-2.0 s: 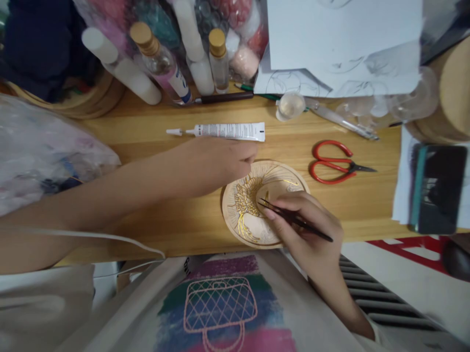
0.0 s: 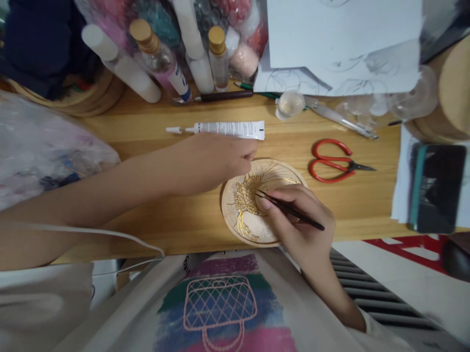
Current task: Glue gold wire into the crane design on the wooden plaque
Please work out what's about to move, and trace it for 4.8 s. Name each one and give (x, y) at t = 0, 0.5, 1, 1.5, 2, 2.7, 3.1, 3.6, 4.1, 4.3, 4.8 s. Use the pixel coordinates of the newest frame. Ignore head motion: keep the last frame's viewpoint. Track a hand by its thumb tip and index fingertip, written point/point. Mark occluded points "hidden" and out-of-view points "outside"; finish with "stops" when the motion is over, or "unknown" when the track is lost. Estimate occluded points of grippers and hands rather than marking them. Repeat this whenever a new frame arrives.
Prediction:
black tweezers: (290, 210) (273, 192) (272, 194) (270, 196) (283, 194) (279, 192) (279, 191) (280, 191) (278, 190) (274, 190) (271, 190)
left hand: (232, 164)/(231, 175) (232, 162)/(233, 175) (235, 163)/(232, 176) (241, 168)/(230, 178) (239, 165)/(231, 175) (244, 161)/(241, 175) (245, 158)/(242, 174) (247, 164)/(234, 177) (237, 166)/(228, 182) (232, 168)/(228, 183) (231, 177)/(236, 185)
right hand: (264, 203)/(266, 201) (253, 186)/(248, 184) (253, 187)/(247, 186) (250, 187)/(245, 188) (258, 186)/(254, 184) (254, 184)/(250, 184) stops

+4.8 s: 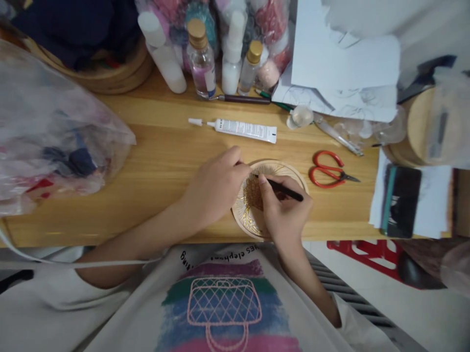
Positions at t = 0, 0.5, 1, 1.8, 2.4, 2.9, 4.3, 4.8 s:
round wooden plaque with crane design: (269, 199) (271, 200) (268, 200) (259, 193) (259, 195) (255, 195) stops
black tweezers: (279, 188) (278, 188) (290, 189) (301, 211) (320, 170) (322, 171) (304, 175) (302, 177)
left hand: (243, 173)/(244, 181) (239, 188)/(247, 181) (233, 184)/(247, 179) (242, 167)/(245, 171) (262, 157)/(256, 162) (267, 159)/(262, 160) (266, 157)/(259, 162) (265, 155)/(258, 164)
right hand: (262, 179)/(258, 181) (261, 178)/(258, 181) (275, 177)/(272, 177) (284, 199)/(282, 198) (294, 164)/(296, 165) (294, 165)/(298, 165) (286, 168)/(283, 171) (284, 169)/(282, 171)

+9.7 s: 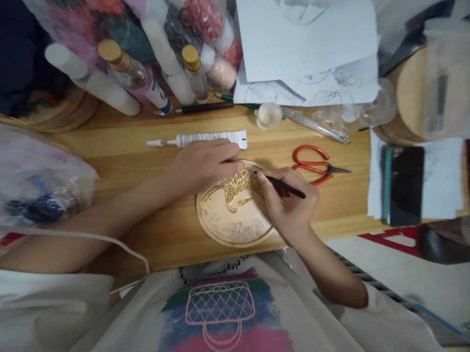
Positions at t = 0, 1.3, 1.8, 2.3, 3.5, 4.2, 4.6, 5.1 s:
black tweezers: (279, 183) (275, 179) (275, 180) (276, 179) (293, 179) (289, 162) (285, 166) (285, 165)
thin gold wire strand: hidden hidden hidden hidden (158, 214) (152, 204) (155, 202) (157, 201)
left hand: (241, 164)/(231, 169) (242, 184)/(248, 192) (239, 183)/(254, 191) (238, 187)/(249, 198) (238, 181)/(243, 184) stops
right hand: (261, 176)/(258, 177) (261, 170)/(258, 176) (261, 169)/(257, 176) (261, 169)/(257, 173) (265, 184)/(267, 181) (262, 173)/(262, 171) (261, 177)/(260, 177) (263, 178)/(263, 179)

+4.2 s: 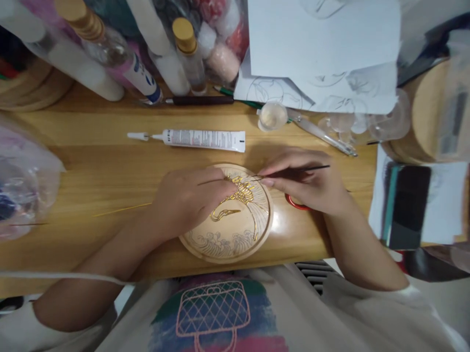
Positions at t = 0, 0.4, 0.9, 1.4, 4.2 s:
black tweezers: (291, 172) (285, 176) (285, 176) (286, 176) (284, 180)
right hand: (258, 182)/(259, 180) (258, 186)/(256, 187) (259, 188)/(259, 189) (259, 187)/(260, 189) (258, 188)/(254, 188)

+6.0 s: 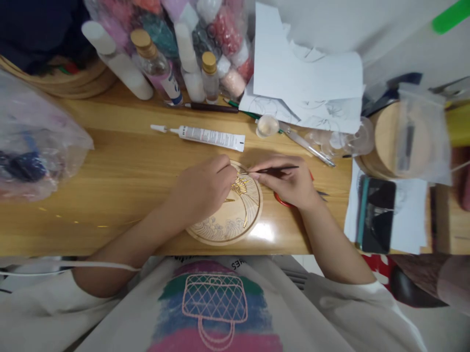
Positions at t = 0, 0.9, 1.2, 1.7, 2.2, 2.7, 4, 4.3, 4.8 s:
round wooden plaque with crane design: (223, 202) (223, 202) (223, 202) (223, 202) (223, 202) (217, 197) (211, 195) stops
black tweezers: (271, 169) (278, 170) (280, 171) (275, 175) (272, 175) (272, 181) (285, 176) (282, 179) (279, 182)
thin gold wire strand: (99, 225) (91, 219) (102, 215) (119, 209) (133, 216) hidden hidden hidden hidden
right hand: (247, 176)/(248, 175) (251, 178)/(252, 176) (254, 182)/(255, 179) (251, 182)/(250, 180) (250, 180)/(250, 180) (249, 194)/(248, 192) (259, 177)/(259, 173) (258, 181)/(257, 179) (255, 184)/(253, 185)

